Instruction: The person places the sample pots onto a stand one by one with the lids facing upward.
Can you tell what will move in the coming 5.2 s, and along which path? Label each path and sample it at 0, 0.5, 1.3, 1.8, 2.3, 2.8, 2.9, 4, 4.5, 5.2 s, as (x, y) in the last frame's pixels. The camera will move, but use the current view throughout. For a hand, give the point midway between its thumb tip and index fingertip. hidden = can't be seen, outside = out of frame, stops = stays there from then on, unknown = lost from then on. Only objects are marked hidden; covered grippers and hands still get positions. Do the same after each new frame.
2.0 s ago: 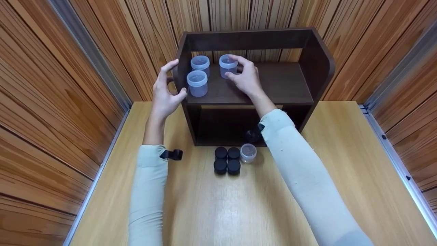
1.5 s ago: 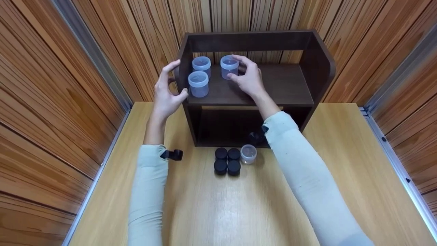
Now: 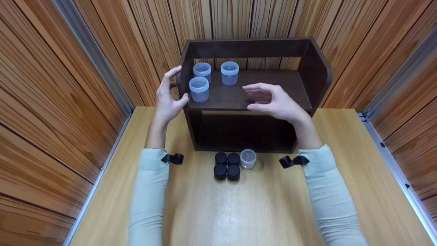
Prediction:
clear plastic sample pot: (248, 159) (248, 159) (248, 159) (248, 159) (248, 159) (248, 159) (248, 159) (249, 158) (254, 154) (258, 145)
right hand: (250, 98) (258, 113) (261, 130) (256, 146) (256, 155) (252, 158) (251, 159) (251, 161) (257, 157) (262, 147)

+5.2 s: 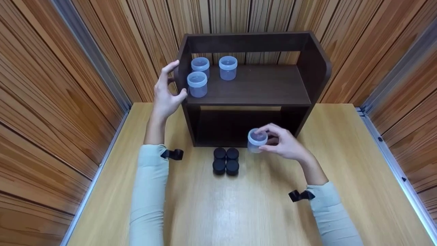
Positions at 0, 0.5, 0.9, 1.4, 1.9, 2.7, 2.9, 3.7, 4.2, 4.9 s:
clear plastic sample pot: (257, 140) (255, 115) (254, 85) (242, 71) (231, 77) (227, 84) stops
right hand: (260, 142) (261, 118) (258, 87) (245, 72) (234, 78) (231, 84) (232, 84) (239, 87) (249, 100) (247, 133)

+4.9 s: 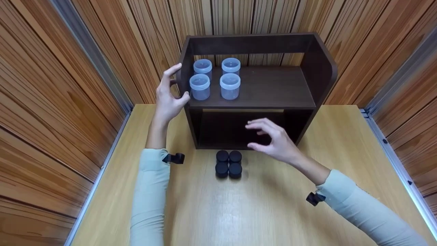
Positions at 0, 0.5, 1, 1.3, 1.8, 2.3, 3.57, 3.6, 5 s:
black sample pot: (235, 170) (235, 170) (235, 170) (235, 170) (235, 171) (235, 171) (243, 171) (243, 171) (262, 133)
right hand: (250, 137) (245, 158) (241, 167) (240, 170) (238, 173) (237, 172) (245, 172) (246, 172) (268, 137)

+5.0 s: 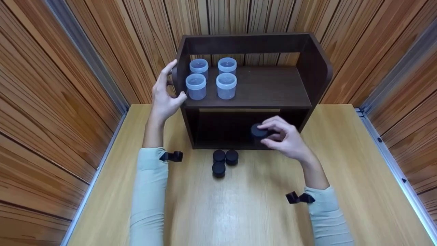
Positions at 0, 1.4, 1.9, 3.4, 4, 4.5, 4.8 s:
black sample pot: (259, 133) (260, 73) (256, 61) (252, 69) stops
right hand: (264, 136) (264, 72) (259, 60) (255, 68) (255, 69) (257, 68) (260, 68)

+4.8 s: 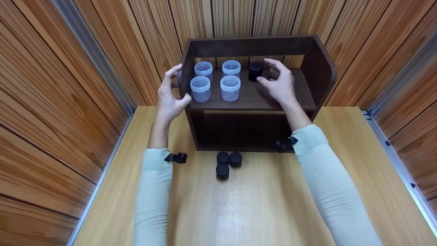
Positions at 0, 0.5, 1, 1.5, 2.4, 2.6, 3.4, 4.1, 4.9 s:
right hand: (264, 70) (267, 74) (267, 82) (268, 97) (251, 133) (247, 140) (241, 147) (239, 156) (237, 160)

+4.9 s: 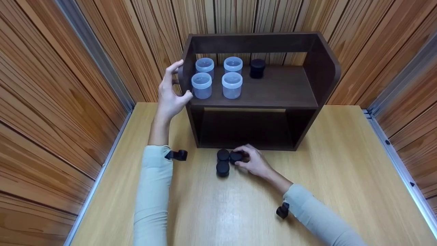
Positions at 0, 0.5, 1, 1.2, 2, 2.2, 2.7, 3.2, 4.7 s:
black sample pot: (236, 157) (236, 157) (237, 155) (238, 155) (243, 146) (246, 141) (257, 125) (262, 106) (258, 85)
right hand: (238, 158) (237, 158) (239, 157) (239, 157) (244, 147) (248, 143) (259, 127) (265, 106) (261, 85)

